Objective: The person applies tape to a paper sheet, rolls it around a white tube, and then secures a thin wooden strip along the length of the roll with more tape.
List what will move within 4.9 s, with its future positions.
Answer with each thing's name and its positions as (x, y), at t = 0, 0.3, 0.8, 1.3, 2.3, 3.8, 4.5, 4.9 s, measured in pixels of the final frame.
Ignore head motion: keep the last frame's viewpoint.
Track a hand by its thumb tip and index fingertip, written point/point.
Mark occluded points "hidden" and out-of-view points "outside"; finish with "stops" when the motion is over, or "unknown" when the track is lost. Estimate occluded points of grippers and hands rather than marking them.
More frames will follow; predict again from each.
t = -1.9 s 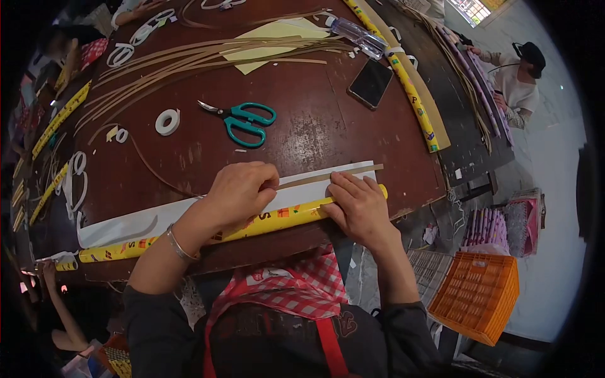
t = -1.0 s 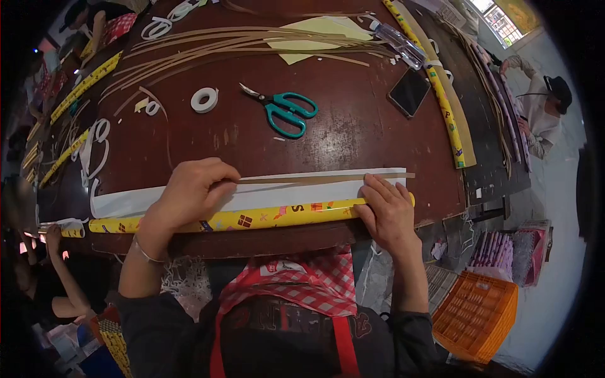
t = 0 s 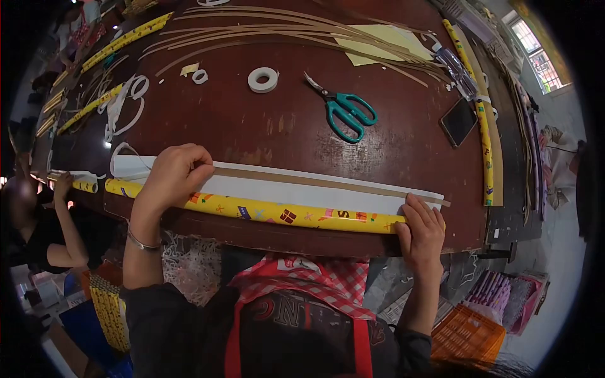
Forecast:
yellow patterned wrapping paper roll: (274, 213) (273, 213) (273, 213) (271, 212) (269, 213) (225, 207) stops
thin brown wooden strip: (274, 177) (273, 179) (273, 177) (270, 176) (269, 176) (225, 172) stops
left hand: (208, 169)/(204, 167) (208, 172)/(203, 170) (210, 170)/(205, 169) (209, 167)/(202, 167) (206, 167)/(198, 166) (205, 166)/(198, 165) (175, 168)/(169, 167) (152, 164)/(147, 165)
right hand: (397, 225)/(406, 208) (397, 224)/(406, 208) (397, 225)/(406, 208) (405, 227)/(415, 209) (405, 225)/(415, 208) (240, 230)/(240, 188) stops

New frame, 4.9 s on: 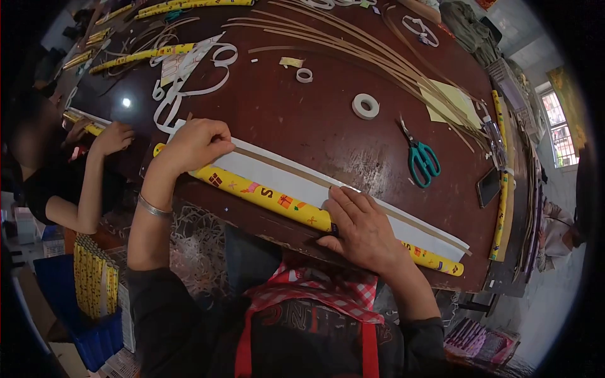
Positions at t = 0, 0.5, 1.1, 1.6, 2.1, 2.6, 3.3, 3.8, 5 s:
yellow patterned wrapping paper roll: (306, 214) (306, 214) (305, 212) (381, 241) (312, 219) (273, 200) stops
thin brown wooden strip: (317, 180) (316, 180) (316, 179) (376, 208) (324, 181) (288, 168) (287, 169) (284, 169) (282, 167)
white tape backing strip: (161, 112) (161, 112) hidden hidden hidden hidden hidden hidden (153, 126)
left hand: (230, 146)/(221, 144) (215, 141)/(207, 138) (207, 135)/(197, 133) (199, 134)/(190, 132) (208, 135)/(198, 134) (205, 139)/(197, 136) (206, 139)/(198, 136) (192, 136)/(187, 134) (229, 134)/(222, 130)
right hand: (321, 240)/(333, 202) (321, 240)/(333, 202) (321, 239)/(333, 201) (312, 240)/(330, 209) (313, 237)/(326, 205) (273, 225)/(280, 182) stops

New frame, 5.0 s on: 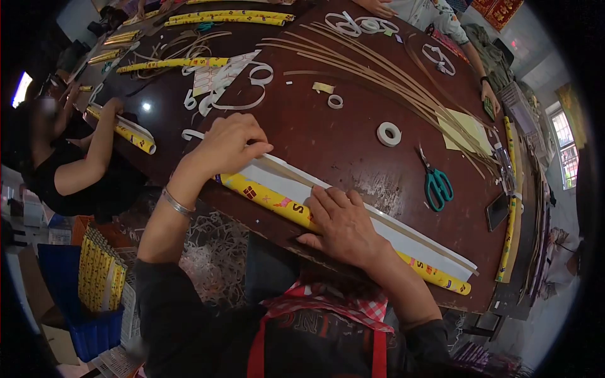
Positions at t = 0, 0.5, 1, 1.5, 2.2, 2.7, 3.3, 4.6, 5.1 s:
white tape backing strip: (192, 134) (196, 123) (200, 112) (190, 103) (191, 124) (177, 126) (198, 123) (169, 129) (169, 129)
left hand: (266, 151)/(259, 146) (264, 158)/(257, 155) (241, 145)/(234, 143) (207, 128)/(200, 128) (180, 119)/(175, 122) (228, 141)/(220, 132) (193, 121)/(184, 124) (295, 161)/(286, 159) (295, 124)/(284, 125)

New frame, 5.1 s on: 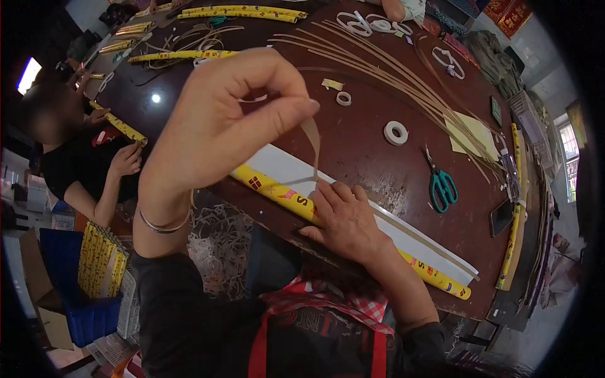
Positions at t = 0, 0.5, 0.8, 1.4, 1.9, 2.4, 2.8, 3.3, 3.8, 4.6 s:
left hand: (301, 110)/(290, 111) (207, 93)/(202, 99) (211, 117)/(207, 121) (214, 120)/(209, 123) (215, 119)/(209, 123) (216, 119)/(209, 123) (217, 120)/(210, 123) (224, 140)/(208, 124) (222, 138)/(206, 127) (223, 132)/(213, 131)

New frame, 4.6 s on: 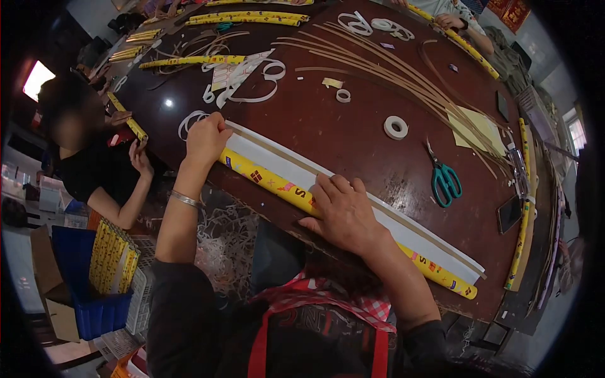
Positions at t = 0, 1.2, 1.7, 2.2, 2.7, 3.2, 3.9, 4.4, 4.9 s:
yellow patterned wrapping paper roll: (308, 202) (308, 202) (310, 203) (352, 227) (356, 230) (378, 243) (391, 250) (374, 240) (347, 222)
thin brown wooden strip: (318, 173) (318, 173) (322, 177) (366, 200) (366, 200) (366, 200) (366, 200) (366, 200) (358, 192)
left hand: (229, 131)/(219, 130) (228, 125)/(212, 125) (307, 218)/(313, 174) (283, 210)/(292, 166) (292, 211)/(290, 181) (287, 209)/(286, 182) (284, 209)/(283, 183) (291, 209)/(286, 185) (297, 207)/(302, 180)
right hand: (306, 221)/(317, 189) (304, 221)/(317, 191) (305, 222)/(318, 193) (305, 223)/(319, 193) (352, 251)/(368, 220) (415, 275)/(439, 255) (464, 287)/(479, 275) (423, 282)/(444, 264) (420, 273)/(435, 256)

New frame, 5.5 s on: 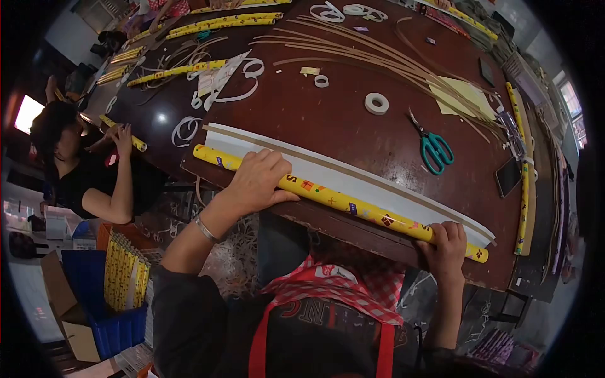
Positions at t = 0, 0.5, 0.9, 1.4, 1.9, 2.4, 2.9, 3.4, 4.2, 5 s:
yellow patterned wrapping paper roll: (336, 199) (350, 206) (358, 203) (364, 208) (385, 213) (381, 227) (372, 213) (364, 200) (333, 189) (378, 205)
thin brown wooden strip: (342, 172) (356, 181) (361, 186) (365, 197) hidden hidden hidden hidden hidden hidden
left hand: (293, 199)/(285, 173) (293, 200)/(286, 173) (296, 192)/(286, 168) (290, 196)/(283, 171) (283, 190)/(275, 167) (282, 202)/(271, 177) (288, 171)/(289, 151) (340, 202)/(345, 168) (270, 184)/(252, 144) (346, 228)/(344, 178)
right hand: (419, 244)/(433, 226) (420, 244)/(437, 229) (422, 240)/(440, 225) (424, 244)/(440, 228) (425, 243)/(443, 231) (422, 254)/(440, 242) (431, 241)/(441, 231) (401, 227)/(409, 204) stops

